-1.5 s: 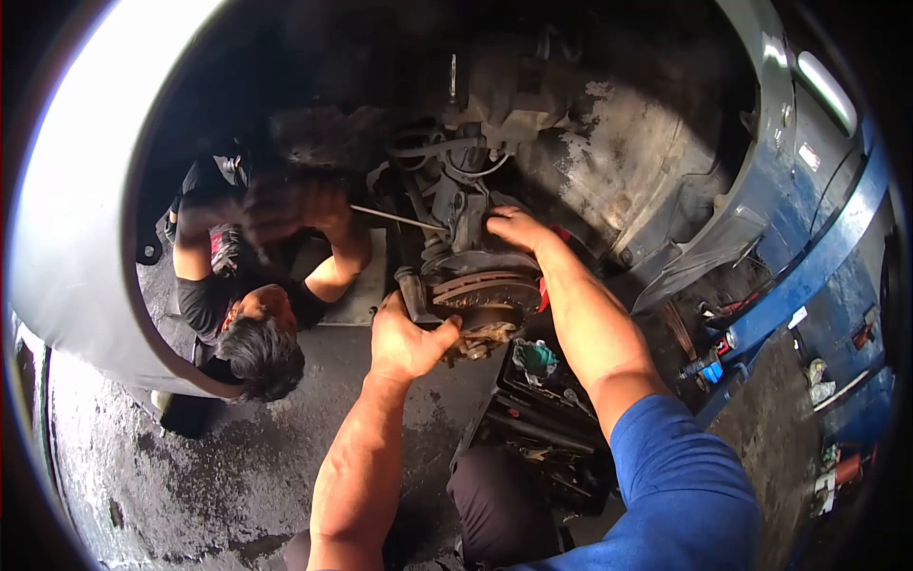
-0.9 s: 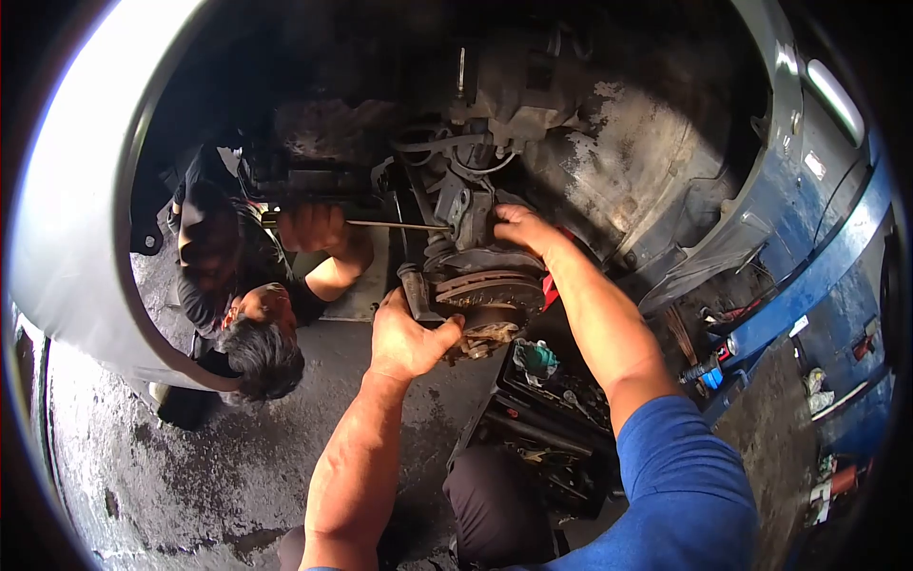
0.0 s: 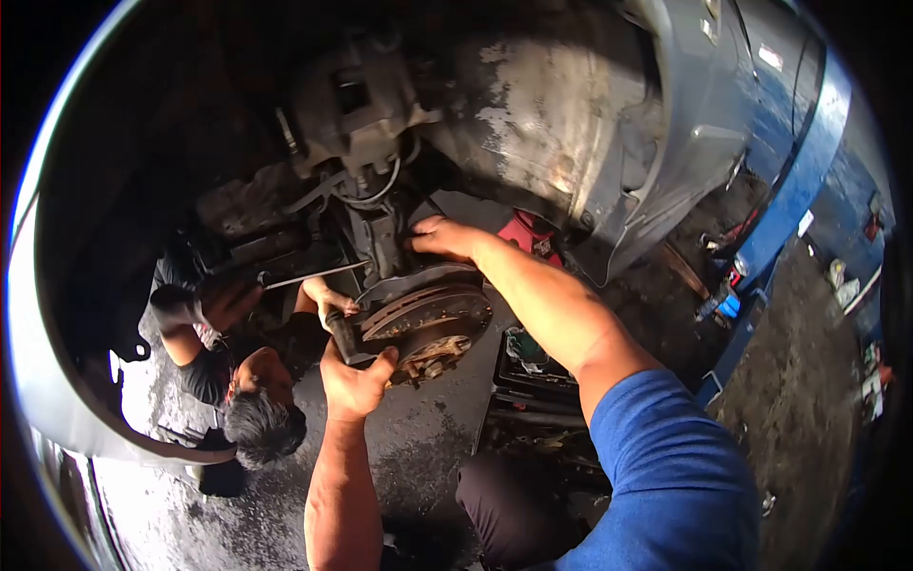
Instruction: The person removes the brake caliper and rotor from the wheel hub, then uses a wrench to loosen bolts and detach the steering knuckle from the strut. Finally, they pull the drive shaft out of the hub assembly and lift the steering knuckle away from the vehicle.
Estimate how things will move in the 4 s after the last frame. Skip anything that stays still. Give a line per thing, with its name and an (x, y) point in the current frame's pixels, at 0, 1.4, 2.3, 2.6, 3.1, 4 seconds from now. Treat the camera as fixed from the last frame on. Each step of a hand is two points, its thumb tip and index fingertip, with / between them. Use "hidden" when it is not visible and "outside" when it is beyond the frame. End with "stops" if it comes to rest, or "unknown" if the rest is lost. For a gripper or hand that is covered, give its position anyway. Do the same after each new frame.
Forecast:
steel bolt: hidden hidden (579, 368) (560, 356) hidden hidden
left hand: (391, 346)/(370, 319) (394, 348)/(369, 322) (378, 348)/(356, 321) (368, 349)/(349, 324) (376, 352)/(349, 323) (398, 349)/(370, 318)
right hand: (403, 245)/(407, 243) (437, 243)/(433, 236) (575, 373)/(580, 374) (557, 356)/(559, 352) (539, 349)/(540, 351) (423, 303)/(444, 257)

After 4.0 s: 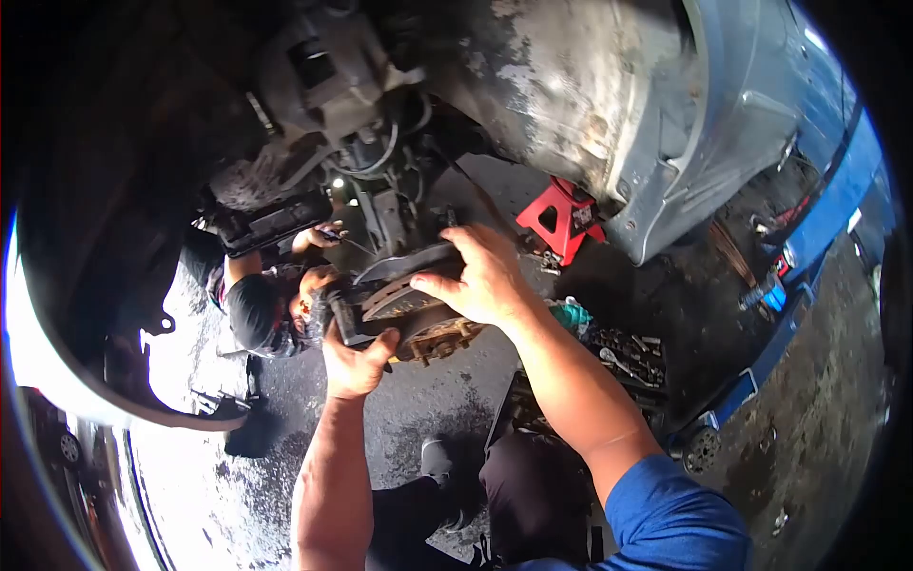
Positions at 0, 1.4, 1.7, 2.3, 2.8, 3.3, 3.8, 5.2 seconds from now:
steering knuckle with brake rotor and hub: (414, 298) (420, 323) (429, 323) (428, 319) (418, 318) stops
black drive shaft: hidden (358, 240) (351, 243) (346, 239) (350, 238) (355, 238) (359, 239) (378, 215)
left hand: (396, 328)/(372, 293) (412, 355)/(384, 326) (413, 364)/(391, 335) (415, 357)/(391, 332) (422, 360)/(394, 333) (425, 360)/(398, 336) (424, 362)/(397, 335) (410, 248)/(410, 240)
right hand: (421, 280)/(447, 231) (424, 294)/(457, 277) (391, 262)/(429, 242) (400, 255)/(422, 229) (395, 257)/(431, 220) (397, 252)/(433, 220) (396, 253)/(428, 235) (393, 248)/(420, 240)

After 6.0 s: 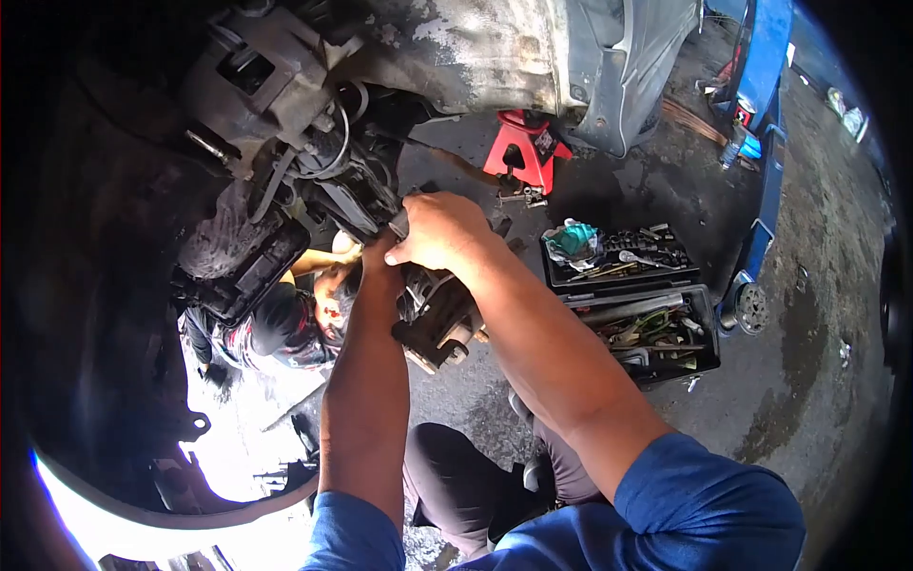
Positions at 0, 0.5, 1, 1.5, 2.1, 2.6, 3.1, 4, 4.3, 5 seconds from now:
steering knuckle with brake rotor and hub: (441, 307) (437, 312) (450, 325) (446, 320) (451, 306) (441, 318) stops
left hand: (405, 253)/(403, 231) (399, 273)/(397, 247) (398, 268)/(399, 261) (395, 276)/(395, 270) (419, 257)/(415, 247) (409, 242)/(402, 226) (414, 238)/(408, 224) (412, 235)/(407, 224) (413, 233)/(408, 222) (402, 219)/(409, 214)
right hand: (401, 256)/(420, 220) (391, 249)/(413, 206) (407, 236)/(418, 196) (406, 234)/(416, 196) (387, 247)/(400, 214) (390, 245)/(402, 216) (392, 244)/(397, 223) (368, 232)/(378, 216) stops

